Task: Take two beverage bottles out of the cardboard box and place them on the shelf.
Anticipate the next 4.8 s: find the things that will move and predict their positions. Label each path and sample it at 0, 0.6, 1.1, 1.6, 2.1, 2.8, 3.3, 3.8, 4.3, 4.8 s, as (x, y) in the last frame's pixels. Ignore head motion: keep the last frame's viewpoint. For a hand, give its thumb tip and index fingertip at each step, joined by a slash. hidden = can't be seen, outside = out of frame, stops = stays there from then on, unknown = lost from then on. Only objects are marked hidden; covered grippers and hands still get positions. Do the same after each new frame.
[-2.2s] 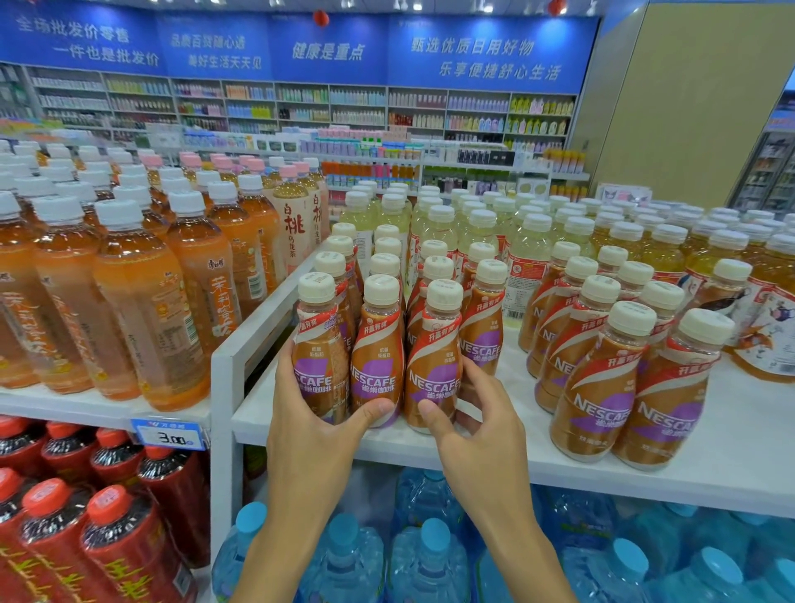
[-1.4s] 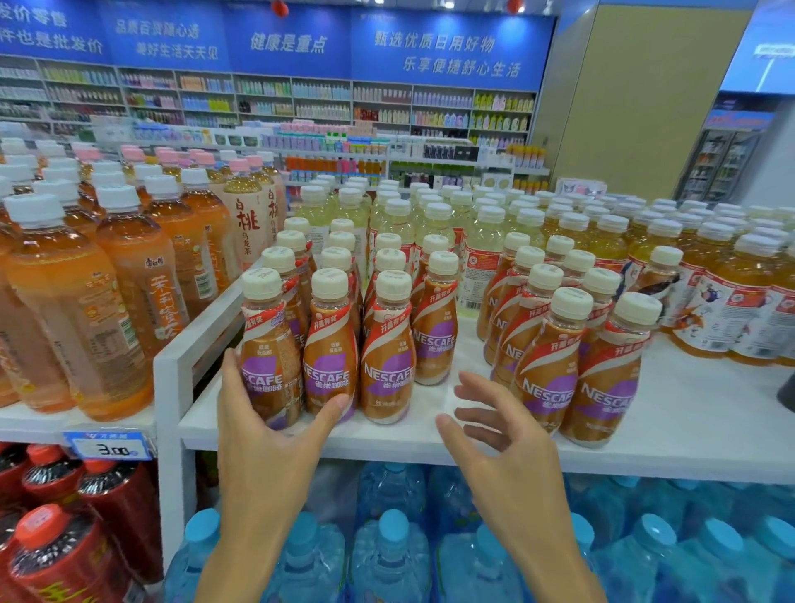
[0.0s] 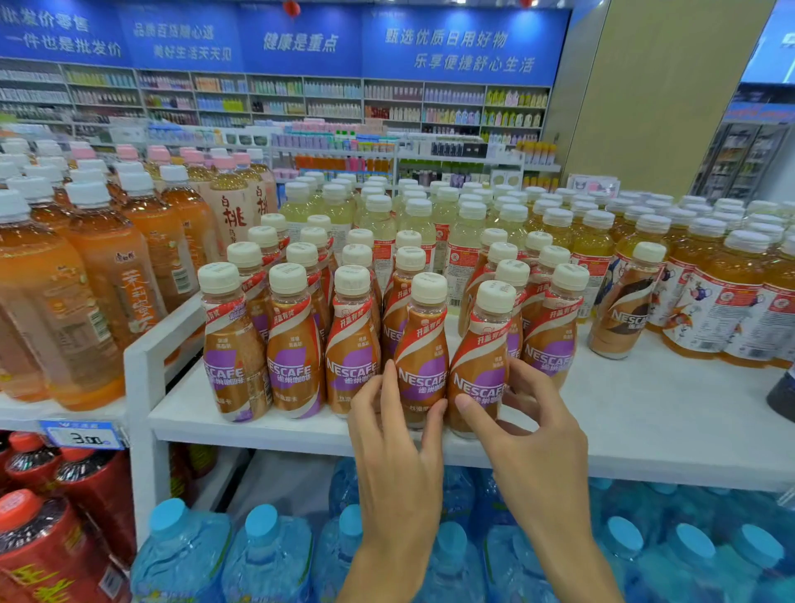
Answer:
Nescafe bottle with purple label: (481, 363) (465, 354) (466, 356) (463, 354) (478, 317) (379, 153) (364, 220) (353, 252) (354, 252) (361, 229)
Nescafe bottle with purple label: (421, 353) (409, 342) stops
left hand: (440, 406)/(391, 363) (421, 403)/(386, 356) (423, 408)/(386, 356) (425, 411)/(391, 352) (416, 415)/(386, 355) (380, 395)/(367, 351) (363, 451)/(339, 407) (346, 410)/(341, 369) (366, 382)/(338, 349) (372, 394)/(339, 360)
right hand: (456, 401)/(501, 356) (442, 394)/(483, 348) (442, 394)/(488, 347) (461, 348)/(488, 308) (483, 249)/(495, 246) (373, 95)/(396, 113) (358, 191)/(376, 200) (349, 235)/(368, 232) (349, 235)/(370, 234) (465, 166)/(467, 177)

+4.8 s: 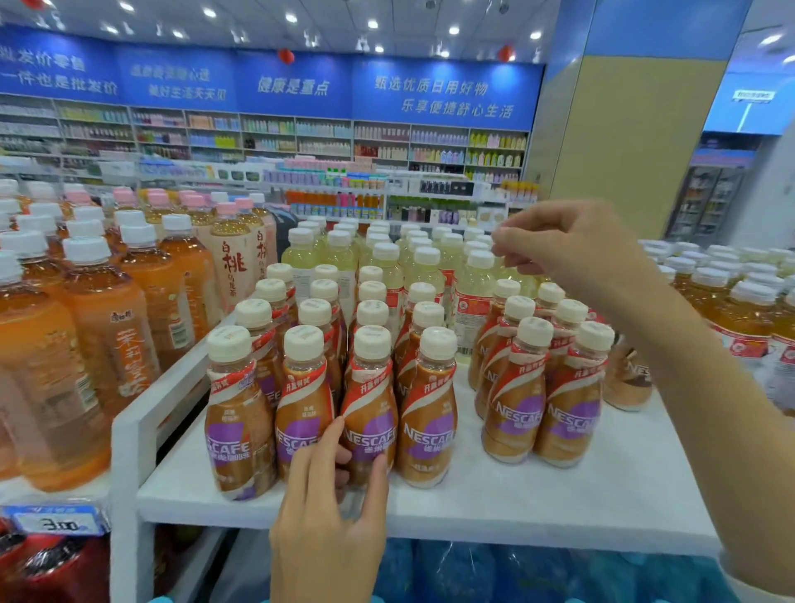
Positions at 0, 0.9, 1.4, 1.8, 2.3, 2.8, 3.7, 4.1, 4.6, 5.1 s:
Nescafe bottle with purple label: (517, 393) (497, 296) (434, 256) (410, 276) (404, 302) (406, 304) (423, 283) hidden hidden hidden
Nescafe bottle with purple label: (496, 354) (496, 354) (496, 354) (496, 354) (496, 354) (496, 354) (496, 354) (496, 354) (521, 374) (495, 403)
left hand: (391, 465)/(354, 427) (405, 436)/(351, 385) (408, 437)/(360, 395) (406, 437)/(362, 395) (407, 439)/(364, 395) (408, 440)/(361, 397) (400, 458)/(352, 398) (399, 455)/(346, 392) stops
right hand: (490, 227)/(491, 237) (494, 219)/(506, 218) (427, 202)/(444, 207) (401, 226)/(419, 229) (402, 270)/(415, 274) (398, 284)/(416, 285) (571, 329)/(566, 314) (517, 326)/(523, 284) (516, 314)/(529, 318) (485, 337)/(497, 331)

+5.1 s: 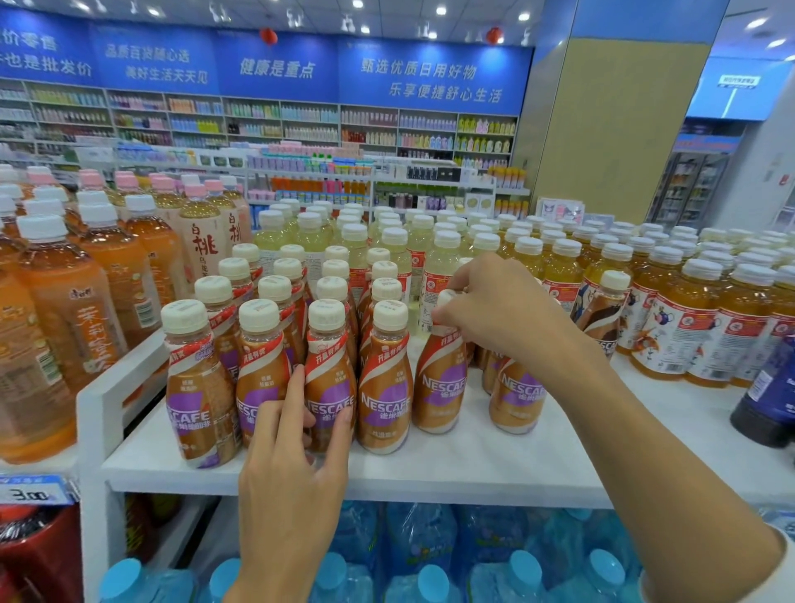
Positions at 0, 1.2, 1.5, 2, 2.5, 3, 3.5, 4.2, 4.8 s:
Nescafe bottle with purple label: (518, 385) (518, 385) (518, 385) (518, 385) (489, 360) (462, 335) (428, 325) stops
Nescafe bottle with purple label: (463, 304) (463, 304) (463, 304) (463, 304) (463, 304) (463, 304) (463, 304) (462, 308) (418, 296)
right hand: (439, 310)/(453, 305) (415, 428)/(437, 381) (411, 424)/(441, 382) (504, 387)/(548, 377) (475, 394)/(486, 355) (454, 386)/(456, 349) (451, 381)/(443, 347) (453, 275)/(458, 267) (408, 272)/(417, 267)

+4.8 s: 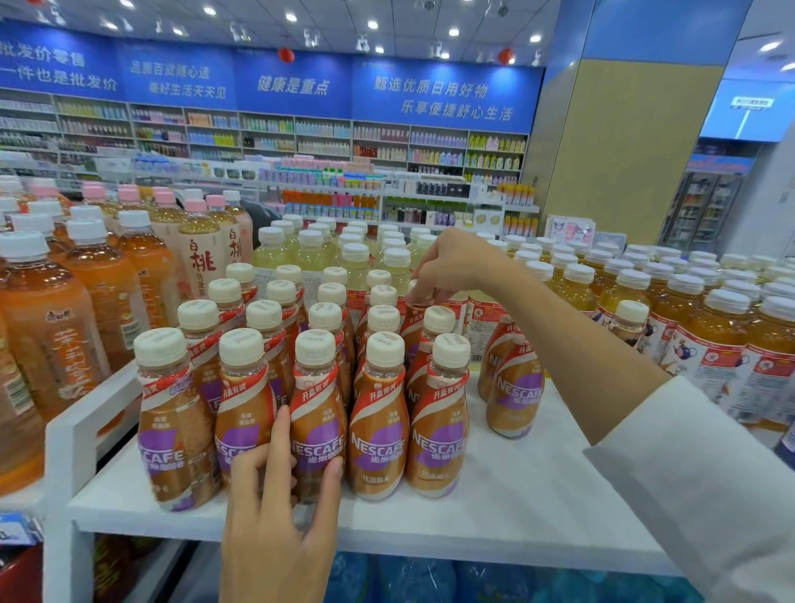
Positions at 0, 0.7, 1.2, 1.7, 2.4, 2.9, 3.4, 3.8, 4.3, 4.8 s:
Nescafe bottle with purple label: (517, 379) (517, 379) (520, 381) (499, 396) (466, 331) (458, 325) (457, 324) (474, 358) (483, 393) (481, 396)
right hand: (409, 298)/(419, 292) (525, 344)/(561, 327) (496, 405)/(513, 369) (479, 438)/(494, 379) (448, 367)/(465, 340) (449, 367)/(456, 331) (449, 364)/(458, 324) (460, 393)/(473, 349) (469, 427)/(489, 370) (535, 363)/(549, 335)

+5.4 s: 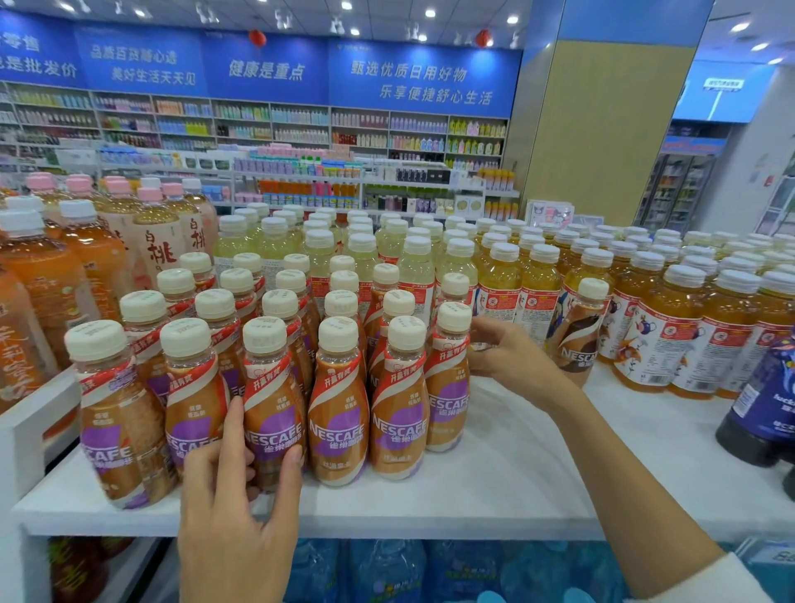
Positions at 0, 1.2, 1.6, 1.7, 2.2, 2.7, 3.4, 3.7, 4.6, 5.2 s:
Nescafe bottle with purple label: (448, 302) (425, 310) stops
left hand: (305, 460)/(245, 400) (304, 456)/(248, 396) (302, 455)/(247, 396) (302, 456)/(250, 397) (244, 458)/(76, 395) (57, 360)/(134, 333) (100, 409)/(147, 345) (104, 407)/(134, 346) (204, 449)/(132, 358) (220, 462)/(108, 358)
right hand: (455, 355)/(445, 327) (445, 338)/(422, 339) (450, 339)/(423, 346) (450, 339)/(423, 346) (465, 327)/(433, 331) (473, 321)/(438, 318) (459, 333)/(428, 329) (460, 330)/(444, 319) (362, 432)/(459, 361) (390, 439)/(420, 352)

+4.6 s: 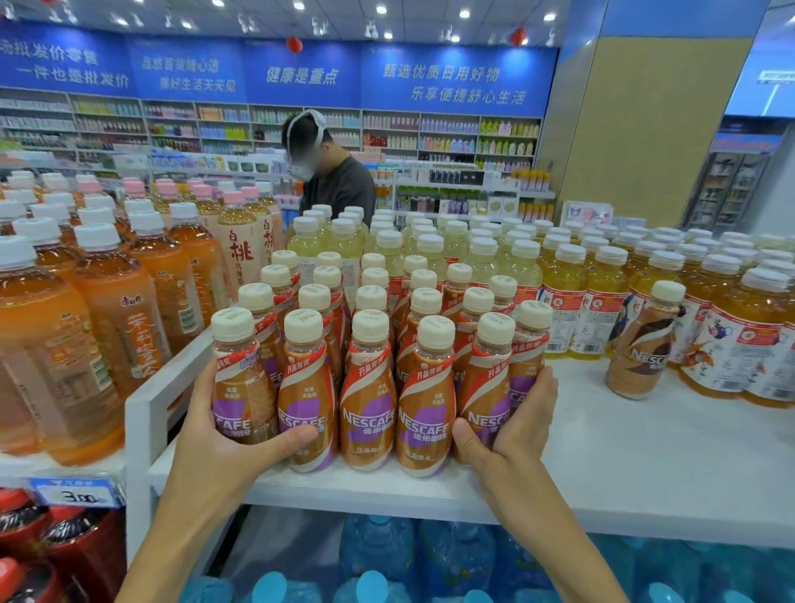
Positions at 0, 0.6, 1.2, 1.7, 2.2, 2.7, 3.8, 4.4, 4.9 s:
Nescafe bottle with purple label: (484, 388) (480, 388) (473, 384) (476, 380) (473, 368) (475, 363) stops
Nescafe bottle with purple label: (525, 363) (524, 365) (518, 371) (518, 363) (511, 350) (513, 345) (532, 368) (481, 399) (477, 391)
left hand: (313, 428)/(245, 345) (328, 440)/(229, 344) (322, 439)/(232, 342) (339, 447)/(230, 351) (338, 447)/(233, 355) (336, 444)/(230, 358) stops
right hand: (448, 422)/(539, 358) (477, 429)/(496, 349) (476, 425)/(493, 353) (450, 415)/(529, 342) (451, 400)/(524, 331) (450, 396)/(523, 324) (520, 413)/(538, 375) (475, 444)/(488, 382) (470, 435)/(483, 376)

